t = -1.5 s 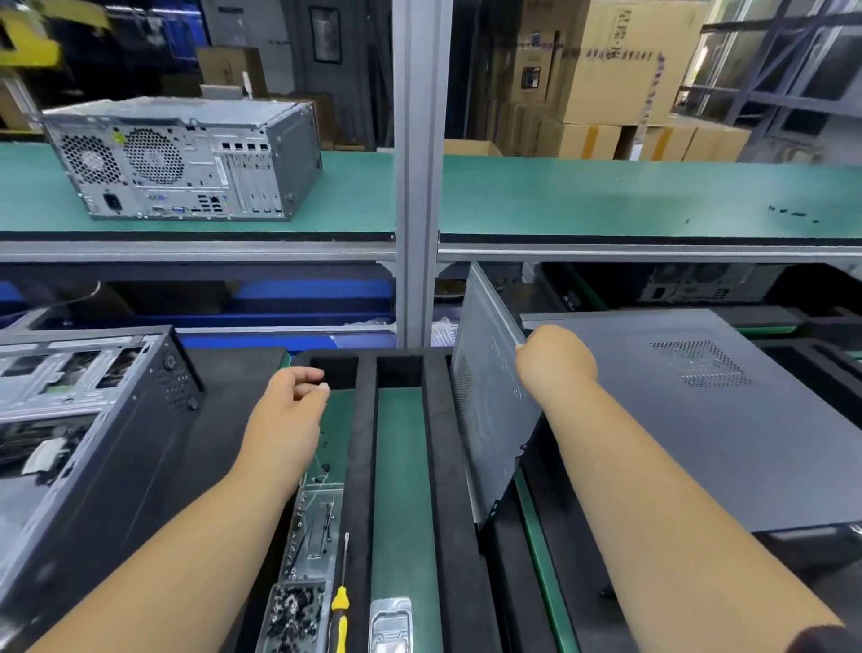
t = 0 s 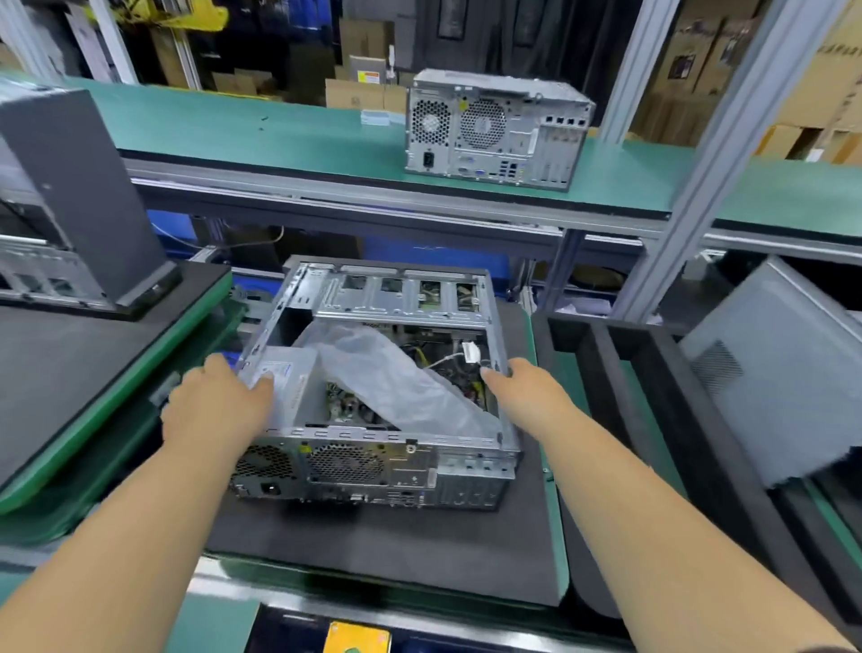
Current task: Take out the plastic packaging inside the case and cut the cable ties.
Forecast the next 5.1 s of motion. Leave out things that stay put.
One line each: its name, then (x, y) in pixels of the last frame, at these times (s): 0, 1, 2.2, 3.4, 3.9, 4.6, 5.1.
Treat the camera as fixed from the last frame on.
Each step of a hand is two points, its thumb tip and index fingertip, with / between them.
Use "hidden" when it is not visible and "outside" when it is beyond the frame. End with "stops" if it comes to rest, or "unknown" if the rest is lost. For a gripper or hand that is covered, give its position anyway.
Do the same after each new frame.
open computer case: (377, 384) (418, 389) stops
translucent white plastic bag: (391, 380) (414, 380) (383, 425) outside outside outside outside
left hand: (264, 379)/(220, 374) (318, 372)/(274, 365) (433, 430)/(395, 386) outside outside outside outside
right hand: (482, 366)/(511, 365) (481, 408)/(474, 419) (470, 435)/(469, 416) outside outside outside outside

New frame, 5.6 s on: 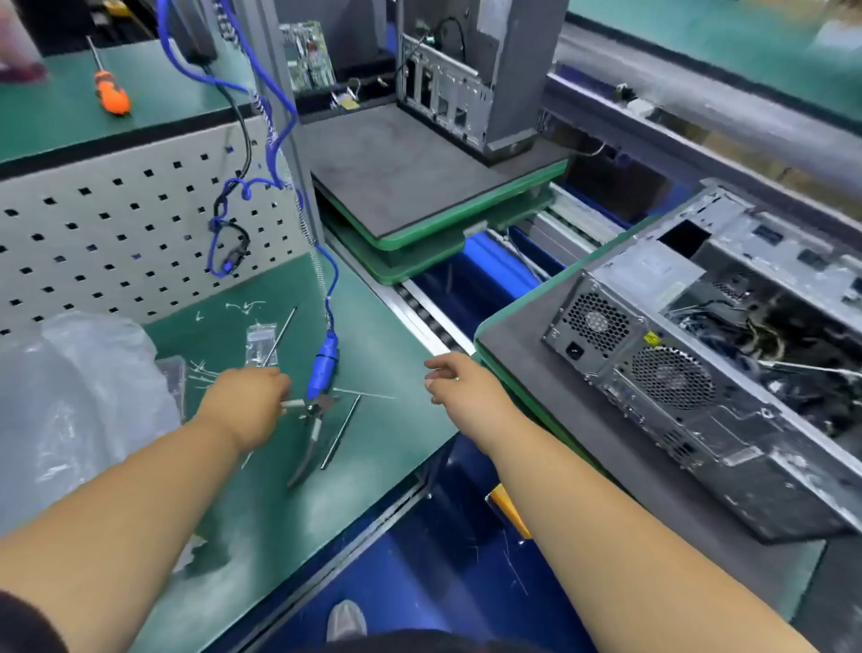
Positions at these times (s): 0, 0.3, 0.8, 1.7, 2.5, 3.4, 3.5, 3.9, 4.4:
grey-handled cutting pliers: (308, 424) (446, 367) outside outside outside outside outside outside outside
small white cable tie: (801, 368) (801, 368) (801, 368) (830, 375) (848, 385) (841, 382) (839, 382) (829, 360) outside
left hand: (281, 404)/(279, 399) (392, 352)/(392, 345) (776, 337)/(790, 332) (841, 358)/(852, 353) (859, 353)/(859, 360) (855, 360)/(855, 366) (852, 359)/(850, 365) (838, 323)/(834, 332) outside
right hand: (432, 381)/(423, 365) (521, 370)/(507, 362) (814, 393)/(817, 350) outside/(860, 380) outside/(832, 425) outside/(832, 416) outside/(833, 416) outside/(851, 379) outside

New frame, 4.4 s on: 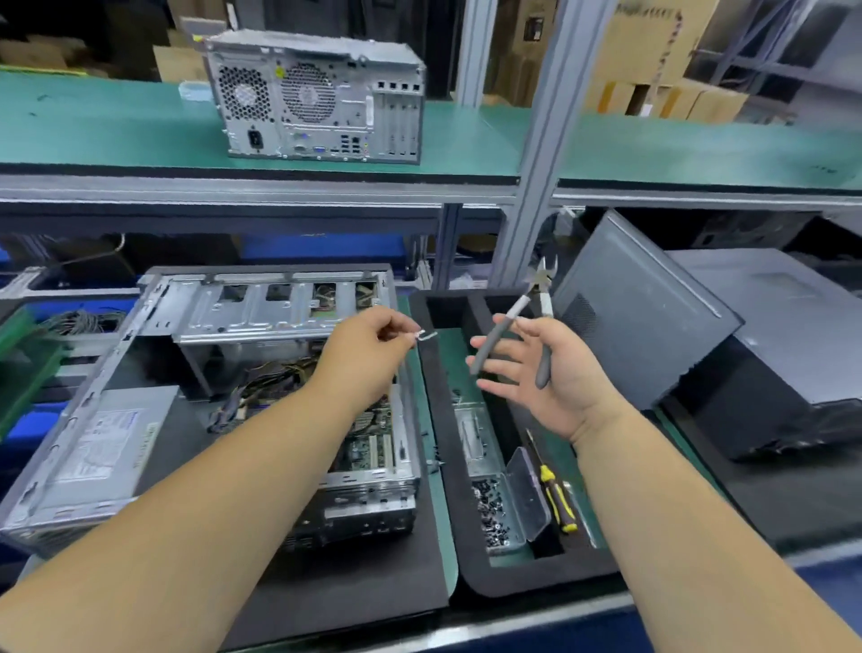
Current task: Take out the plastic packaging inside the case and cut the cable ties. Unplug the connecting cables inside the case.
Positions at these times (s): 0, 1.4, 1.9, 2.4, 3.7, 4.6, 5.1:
grey-handled cutting pliers: (528, 320) (562, 345) (347, 407) outside outside hidden hidden
left hand: (410, 334)/(418, 334) (524, 380)/(535, 368) (407, 480)/(362, 424) outside outside (248, 482)/(256, 484) (327, 396)/(339, 397)
right hand: (514, 320)/(490, 318) (565, 367)/(532, 356) (356, 378)/(291, 442) outside outside (342, 443)/(320, 456) (395, 400)/(378, 408)

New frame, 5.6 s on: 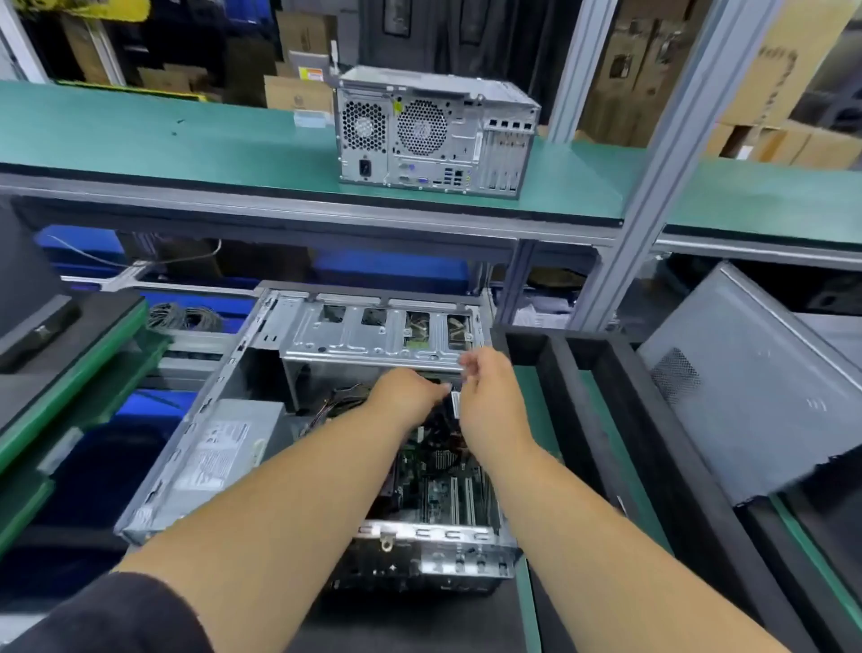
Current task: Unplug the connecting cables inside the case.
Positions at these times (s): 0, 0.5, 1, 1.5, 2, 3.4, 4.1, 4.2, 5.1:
black cable with white label: (451, 408) (451, 412) (455, 412) (453, 413) (458, 424) (426, 407) (427, 412) (427, 413) (452, 407)
left hand: (450, 382)/(434, 395) (451, 401)/(442, 413) (439, 450)/(427, 456) (442, 411)/(426, 423) (450, 456)/(419, 430) (336, 358)/(325, 376) (391, 386)/(381, 397) (414, 401)/(413, 399) (458, 379)/(441, 392)
right hand: (479, 381)/(458, 363) (474, 376)/(459, 366) (483, 374)/(467, 364) (483, 379)/(465, 368) (481, 379)/(462, 371) (462, 403)/(464, 395) (458, 411)/(456, 407) (452, 415)/(453, 419) (445, 469)/(446, 451)

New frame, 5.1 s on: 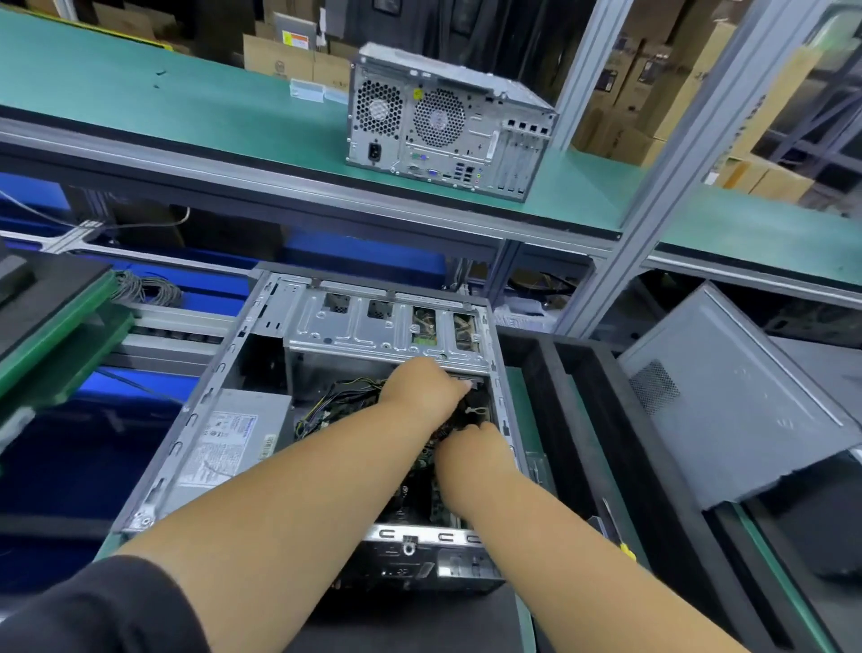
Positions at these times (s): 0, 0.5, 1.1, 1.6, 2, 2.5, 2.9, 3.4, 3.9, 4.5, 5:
black cable with white label: (465, 409) (467, 418) (469, 416) (461, 415) (429, 438) (471, 420) (481, 415) (491, 437) hidden hidden hidden
left hand: (471, 381)/(451, 393) (472, 394)/(469, 408) (468, 397)/(470, 406) (445, 393)/(445, 406) (334, 385)/(338, 368) (347, 396)/(360, 386) (394, 419)/(411, 412) (381, 415)/(392, 415) (387, 415)/(400, 403) (398, 419)/(391, 399) (396, 421)/(389, 403)
right hand: (452, 471)/(451, 452) (449, 466)/(449, 447) (449, 467)/(449, 448) (450, 465)/(449, 458) (441, 437)/(445, 417) (416, 473)/(386, 458) (441, 439)/(422, 434) (432, 433)/(436, 426) (447, 444)/(445, 437) (450, 440)/(444, 439) (450, 438)/(444, 442)

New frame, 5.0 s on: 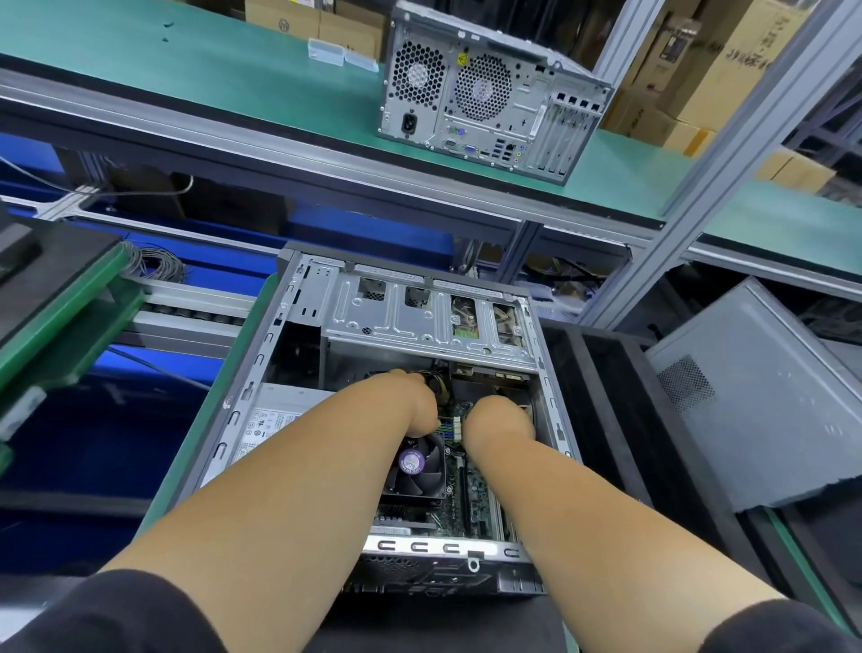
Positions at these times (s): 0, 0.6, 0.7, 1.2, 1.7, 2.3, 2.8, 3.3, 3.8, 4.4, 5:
black cable with white label: hidden hidden hidden hidden (466, 375) (465, 358) (565, 340) (661, 367) (630, 446) (586, 411) (586, 411)
left hand: (434, 417)/(423, 396) (422, 418)/(419, 399) (421, 418)/(417, 399) (424, 419)/(422, 400) (456, 429)/(473, 427) (494, 390)/(518, 380) (532, 328)/(539, 327) (675, 396)/(674, 394) (641, 467)/(645, 475) (622, 426)/(601, 443) (624, 402)/(608, 410)
right hand: (487, 435)/(480, 438) (488, 433)/(480, 435) (489, 437)/(481, 440) (471, 427)/(468, 425) (466, 369)/(476, 380) (484, 361)/(481, 352) (559, 364)/(548, 354) (622, 397)/(626, 384) (620, 487)/(594, 455) (592, 452)/(601, 416) (613, 415)/(606, 400)

